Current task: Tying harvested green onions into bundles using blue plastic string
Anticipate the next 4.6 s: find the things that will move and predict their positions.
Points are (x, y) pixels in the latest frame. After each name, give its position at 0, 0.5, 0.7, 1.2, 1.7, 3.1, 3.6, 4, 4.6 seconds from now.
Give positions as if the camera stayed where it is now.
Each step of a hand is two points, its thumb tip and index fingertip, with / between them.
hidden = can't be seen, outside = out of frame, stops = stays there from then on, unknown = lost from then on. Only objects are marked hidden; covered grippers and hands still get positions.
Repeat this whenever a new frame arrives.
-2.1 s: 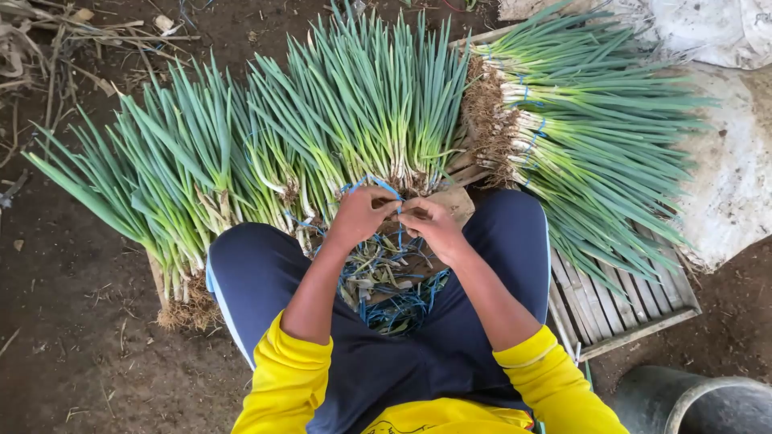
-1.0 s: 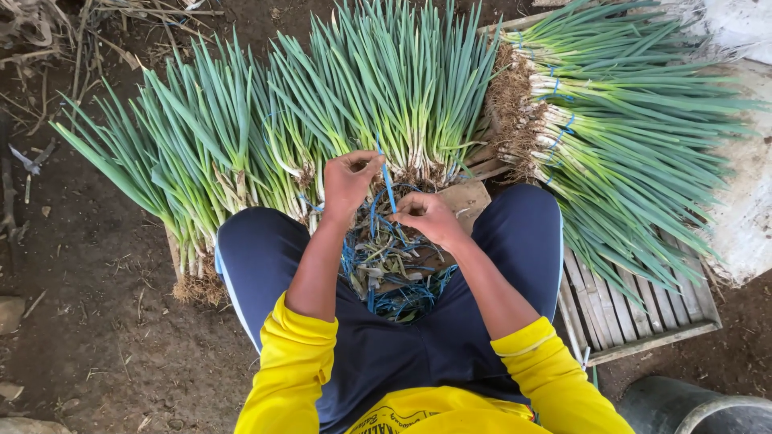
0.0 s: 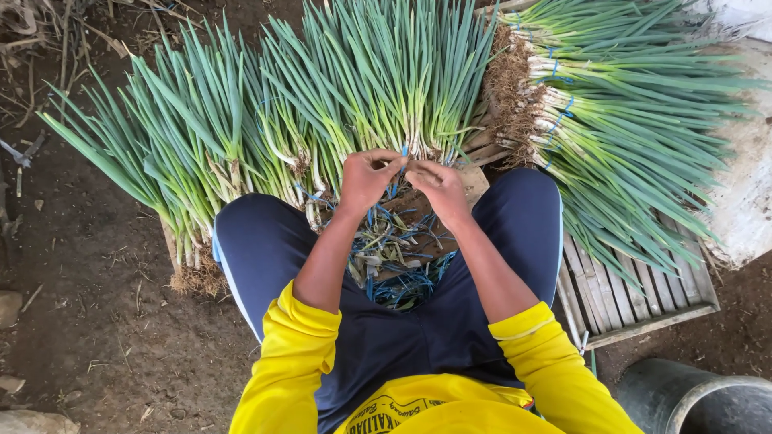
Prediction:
blue plastic string: (402, 166) (405, 172) (398, 173) (378, 168) (372, 172) (399, 154) (423, 170) (426, 169) (409, 182)
left hand: (394, 162)/(400, 159) (399, 164)/(402, 159) (389, 155)/(392, 151) (360, 134)/(363, 130) (352, 130)/(355, 127) (390, 157)/(392, 155) (401, 181)/(403, 177) (393, 187)/(393, 184) (367, 158)/(368, 158)
right hand: (406, 175)/(408, 165) (401, 183)/(403, 178) (396, 187)/(400, 182) (387, 203)/(390, 196) (384, 206)/(385, 202) (408, 167)/(387, 176) (411, 164)/(405, 178) (457, 145)/(439, 144) (419, 146)/(416, 156)

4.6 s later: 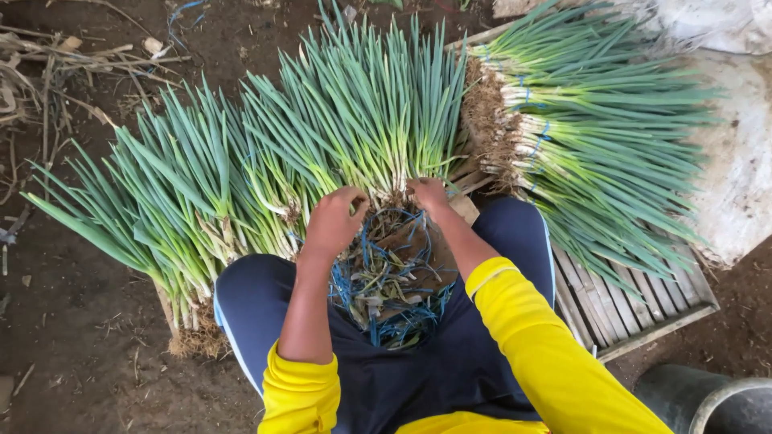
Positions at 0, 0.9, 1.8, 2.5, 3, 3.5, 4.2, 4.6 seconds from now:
blue plastic string: (404, 213) (409, 218) (429, 260) (421, 248) (424, 234) (423, 228) (421, 219) (417, 220)
bunch of green onions: (376, 127) (376, 127) (387, 114) (255, 100) (257, 91) (269, 101) (273, 109) (278, 115)
left hand: (365, 203)/(366, 202) (358, 201)/(358, 201) (382, 186)/(375, 191) (319, 165)/(331, 163) (321, 160)/(328, 166) (324, 166)/(297, 176) (321, 168)/(332, 175) (320, 173)/(320, 170)
right hand: (411, 178)/(409, 187) (396, 187)/(414, 186) (393, 221)/(407, 203) (414, 202)/(409, 214) (404, 188)/(409, 185) (408, 192)/(417, 182) (405, 178)/(418, 173) (407, 171)/(416, 177)

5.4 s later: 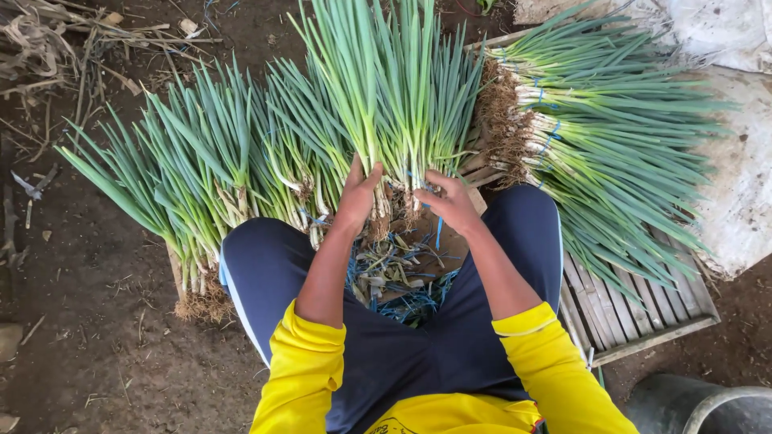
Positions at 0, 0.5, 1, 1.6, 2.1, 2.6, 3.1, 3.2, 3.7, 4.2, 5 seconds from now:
blue plastic string: (438, 229) (418, 206) (402, 214) (428, 232) hidden hidden hidden (452, 183) (435, 180) (427, 202) (431, 233)
bunch of green onions: (359, 102) (392, 106) (389, 107) (380, 110) (461, 128) (462, 132) (477, 130) (469, 137) (485, 133) (455, 123) (421, 119)
left hand: (378, 163)/(357, 156) (389, 167)/(374, 167) (415, 176)/(372, 165) (410, 184)/(369, 166) (438, 223)/(431, 192) (433, 225)/(406, 206) (435, 231)/(437, 224) (438, 231)/(436, 243) (427, 219)/(405, 193) (417, 214)/(407, 205) (420, 197)/(413, 188)
right hand: (414, 190)/(430, 172) (412, 207)/(410, 185) (403, 209)/(399, 182) (403, 200)/(402, 190) (413, 190)/(438, 180) (409, 171)/(436, 180) (406, 173)/(442, 172) (409, 175)/(431, 170) (418, 174)/(448, 185) (422, 174)/(428, 189) (416, 186)/(412, 186)

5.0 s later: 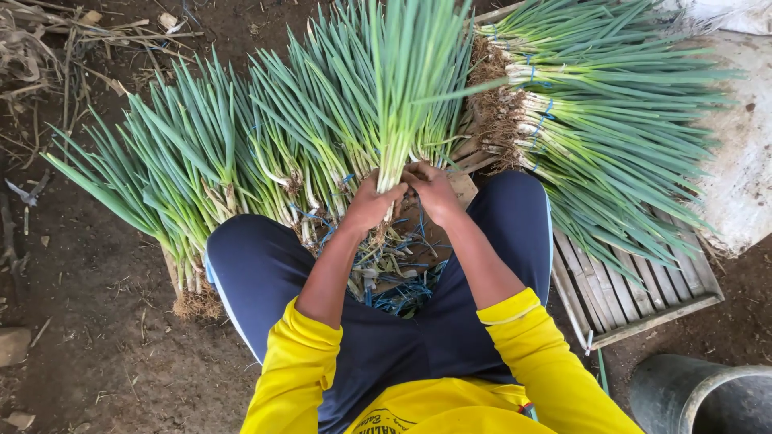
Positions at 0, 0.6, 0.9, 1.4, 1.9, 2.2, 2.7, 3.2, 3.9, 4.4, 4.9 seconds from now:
blue plastic string: (421, 219) (421, 216) (422, 210) (423, 207) (418, 193) (392, 183) (387, 185) (378, 203) (375, 209) (375, 210) (378, 215)
bunch of green onions: (403, 102) (434, 107) (428, 108) (431, 108) (410, 108) (377, 111) (365, 126) (364, 139) (363, 141) (365, 142) (362, 152)
left hand: (404, 184)/(398, 175) (418, 200)/(397, 169) (420, 197)/(399, 169) (420, 199)/(409, 176) (410, 190)/(409, 186) (380, 184)/(379, 199) (372, 206)/(369, 207) (385, 210)/(362, 210) (368, 206)/(365, 202) (366, 211)/(367, 208) (371, 215)/(372, 214)
right hand: (404, 172)/(400, 173) (397, 182)/(396, 179) (402, 184)/(402, 181) (407, 184)/(408, 170) (401, 177)/(406, 170) (401, 181)/(401, 175) (389, 188)/(384, 184) (377, 200)/(374, 197) (377, 208)/(375, 205) (379, 210)/(377, 207) (385, 217)/(384, 215)

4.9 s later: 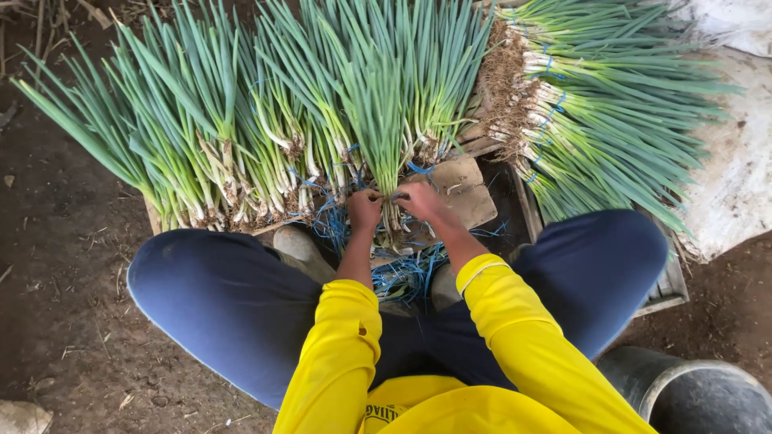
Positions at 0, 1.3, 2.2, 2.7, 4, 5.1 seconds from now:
blue plastic string: (388, 198) (381, 203) (387, 199) (404, 191) (401, 201) (406, 163)
bunch of green onions: (380, 130) (386, 130) (387, 134) (376, 138) (370, 143) (372, 134)
left hand: (380, 197)/(380, 195) (374, 203)/(378, 203) (376, 200)/(381, 201) (385, 208)/(368, 196) (377, 205)/(364, 197) (393, 153)/(400, 160)
right hand: (396, 200)/(395, 198) (392, 201)/(387, 199) (393, 200)/(389, 197) (404, 188)/(407, 185) (415, 225)/(419, 214) (428, 167)/(426, 164)

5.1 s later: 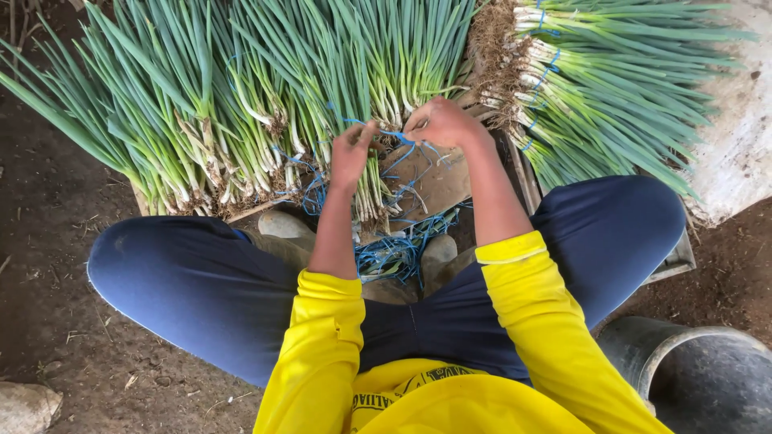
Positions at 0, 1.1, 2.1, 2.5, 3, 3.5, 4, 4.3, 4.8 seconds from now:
blue plastic string: (386, 134) (396, 110) (370, 166) (370, 170) (393, 187) (398, 173) (417, 160) stops
bunch of green onions: (351, 106) (351, 106) (332, 104) (337, 106) (334, 103) (370, 90) (428, 79) (425, 79) (380, 80)
left hand: (372, 124)/(380, 131) (357, 124)/(367, 128) (350, 181)/(335, 178) (355, 182)/(340, 176) (360, 155)/(332, 161) (390, 166)/(369, 148) (402, 167)/(382, 154) (412, 159)/(387, 165) (401, 150)/(380, 158)
right hand: (407, 136)/(406, 134) (445, 79)/(444, 80) (359, 180)/(372, 177) (360, 178)/(375, 185) (361, 157)/(361, 170) (365, 131)/(375, 139) (399, 113)/(418, 119) (396, 114)/(415, 125) (415, 111)/(404, 111)

